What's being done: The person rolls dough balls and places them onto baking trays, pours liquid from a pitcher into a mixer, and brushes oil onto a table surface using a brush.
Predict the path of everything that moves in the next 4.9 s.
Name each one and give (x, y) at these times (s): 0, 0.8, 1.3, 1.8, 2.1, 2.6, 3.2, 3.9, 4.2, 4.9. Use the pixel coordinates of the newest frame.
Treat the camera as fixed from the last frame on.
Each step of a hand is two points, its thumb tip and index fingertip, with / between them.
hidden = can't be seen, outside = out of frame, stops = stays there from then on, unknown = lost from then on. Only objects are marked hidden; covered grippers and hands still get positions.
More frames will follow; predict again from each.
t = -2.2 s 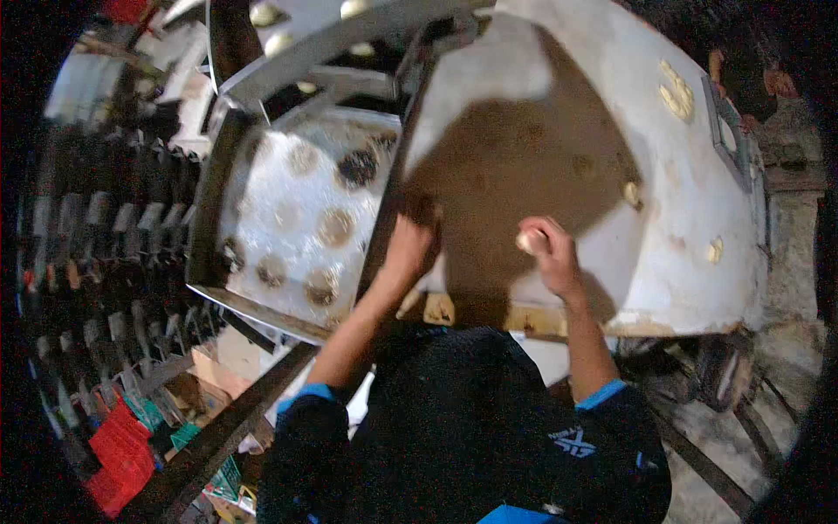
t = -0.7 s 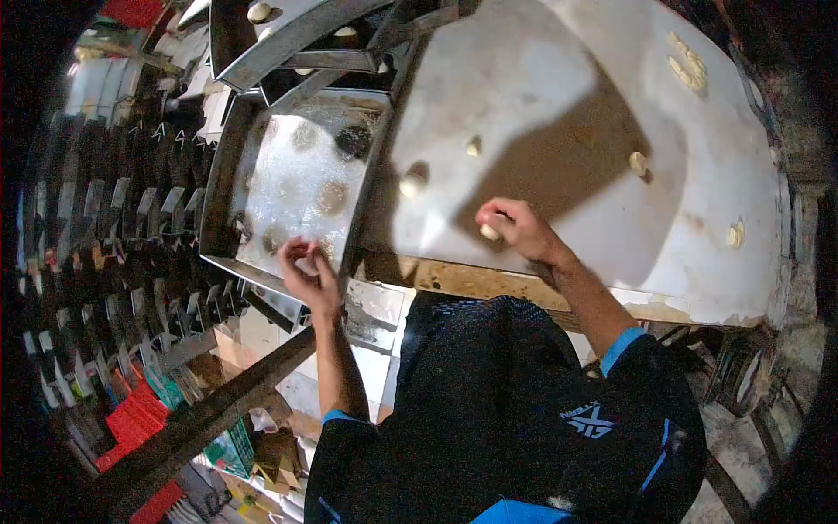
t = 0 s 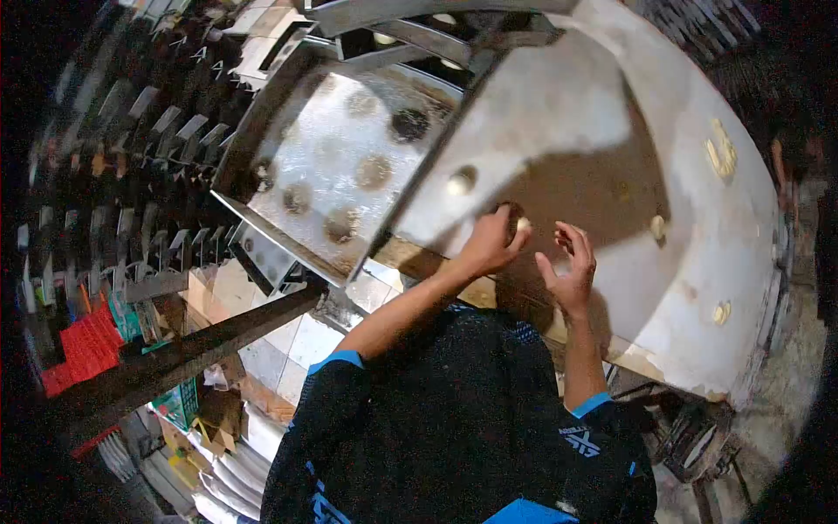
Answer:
round pale dough ball: (522, 225) (303, 106) (285, 7) outside stops
round pale dough ball: (457, 185) hidden hidden hidden hidden (460, 241) (475, 181) (482, 201) (462, 189) (291, 112)
left hand: (514, 231)/(512, 214) (256, 203)/(249, 195) (266, 201)/(261, 198) (263, 203)/(258, 199) (267, 204)/(263, 203) (278, 209)/(275, 204) (275, 206)/(273, 203) (456, 242)/(450, 222) (474, 212)/(473, 190) (254, 202)/(243, 196)
right hand: (543, 253)/(558, 222) (307, 105)/(291, 98) (258, 22)/(273, 3) outside outside (457, 235)/(469, 218) (462, 177)/(466, 177) (488, 228)/(505, 183) (509, 244)/(525, 214) (302, 114)/(290, 103)

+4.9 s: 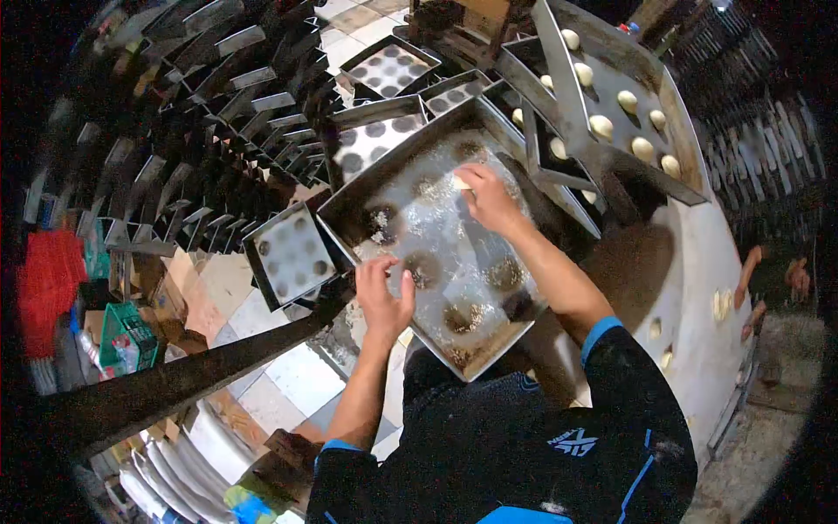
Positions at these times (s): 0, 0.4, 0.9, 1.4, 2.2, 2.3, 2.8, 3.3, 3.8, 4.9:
round pale dough ball: (461, 181) (546, 168) (621, 53) (617, 68) stops
round pale dough ball: (666, 358) (666, 358) (666, 358) (666, 358) (632, 392) (631, 395) (634, 389) (639, 367) hidden (620, 406)
round pale dough ball: (655, 327) (655, 327) (655, 327) (655, 327) (655, 327) (663, 341) (555, 325) (578, 310) hidden (521, 324)
small dough scrap: (605, 305) (605, 305) (605, 305) (605, 305) (605, 305) (605, 305) (605, 305) (605, 305) (619, 359) hidden
left hand: (405, 272)/(395, 260) (407, 273)/(402, 266) (405, 276)/(402, 272) (425, 272)/(414, 268) (667, 329)/(664, 332) (676, 340)/(677, 348) (578, 326)/(576, 315) (598, 313)/(599, 301) (623, 362)/(629, 353) (535, 325)/(539, 316)
right hand: (468, 187)/(460, 169) (563, 180)/(534, 149) (617, 55)/(620, 50) (678, 280)/(680, 275) (645, 390)/(638, 388) (643, 394)/(636, 393) (639, 386)/(644, 384) (645, 361)/(650, 358) (637, 372)/(633, 368) (625, 399)/(631, 393)

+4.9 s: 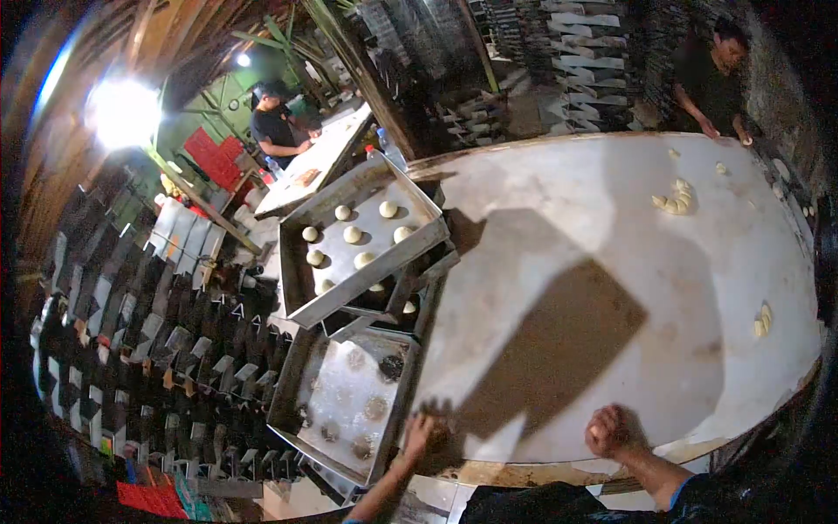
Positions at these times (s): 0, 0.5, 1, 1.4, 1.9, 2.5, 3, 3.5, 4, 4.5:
round pale dough ball: (598, 430) (602, 397) (602, 368) (590, 392) (485, 429) (497, 396) (479, 404) (480, 409) (393, 401) (280, 412)
round pale dough ball: (433, 430) (433, 426) (429, 402) (451, 425) (437, 398) stops
left hand: (439, 424)/(440, 416) (443, 409)/(446, 404) (446, 398)/(446, 387) (459, 421)/(456, 409) (412, 419)/(396, 396) (318, 433)/(310, 430) (320, 433)/(314, 431) (412, 423)/(402, 402) (419, 402)/(424, 393) (302, 448)/(294, 446)
right hand: (592, 422)/(596, 411) (595, 391)/(599, 385) (599, 361)/(601, 354) (588, 386)/(587, 386) (483, 434)/(483, 419) (496, 398)/(507, 384) (487, 403)/(496, 387) (492, 425)/(497, 406) (430, 411)/(420, 387) (308, 412)/(296, 404)

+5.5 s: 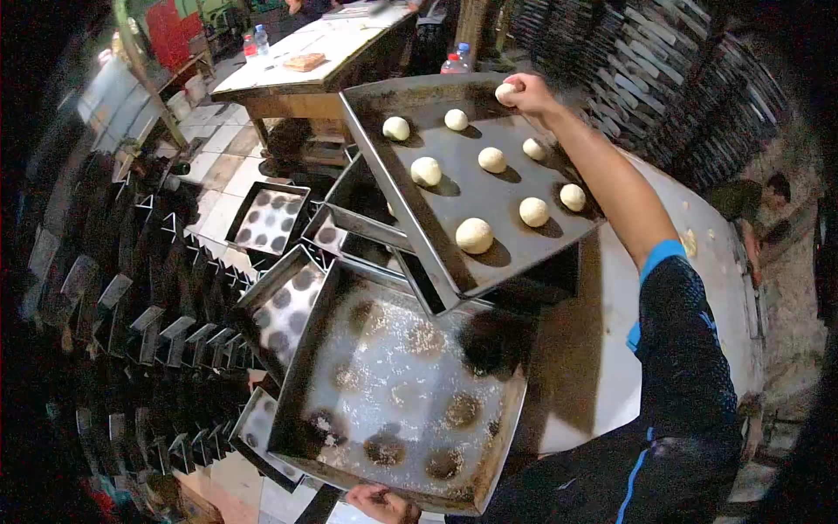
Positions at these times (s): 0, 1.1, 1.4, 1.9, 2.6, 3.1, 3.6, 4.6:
round pale dough ball: (505, 93) (649, 230) hidden hidden hidden hidden hidden hidden
left hand: (384, 489)/(381, 489) outside outside outside unknown
right hand: (498, 100)/(499, 85) outside outside outside unknown

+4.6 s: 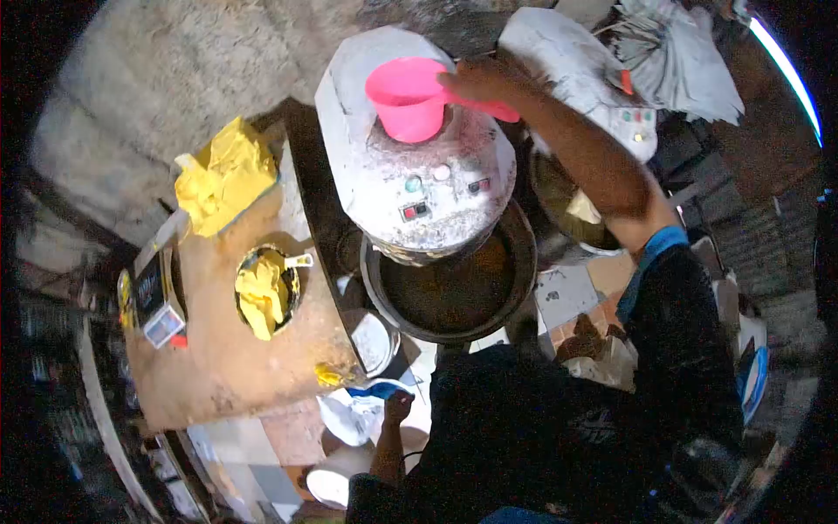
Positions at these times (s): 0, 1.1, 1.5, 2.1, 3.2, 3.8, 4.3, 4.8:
pink plastic pitcher: (410, 100) (608, 238) (607, 242) (604, 244) (597, 245) stops
left hand: (413, 394)/(409, 396) (557, 376)/(553, 376) (560, 363)/(555, 362) (555, 371)/(553, 369) (566, 364)/(560, 361) (561, 364)/(556, 357) (560, 363)/(555, 363) (552, 371)/(547, 367)
right hand: (435, 78)/(453, 84) (644, 228)/(641, 230) (638, 231)/(636, 240) (633, 235)/(628, 237) (626, 236)/(622, 235) stops

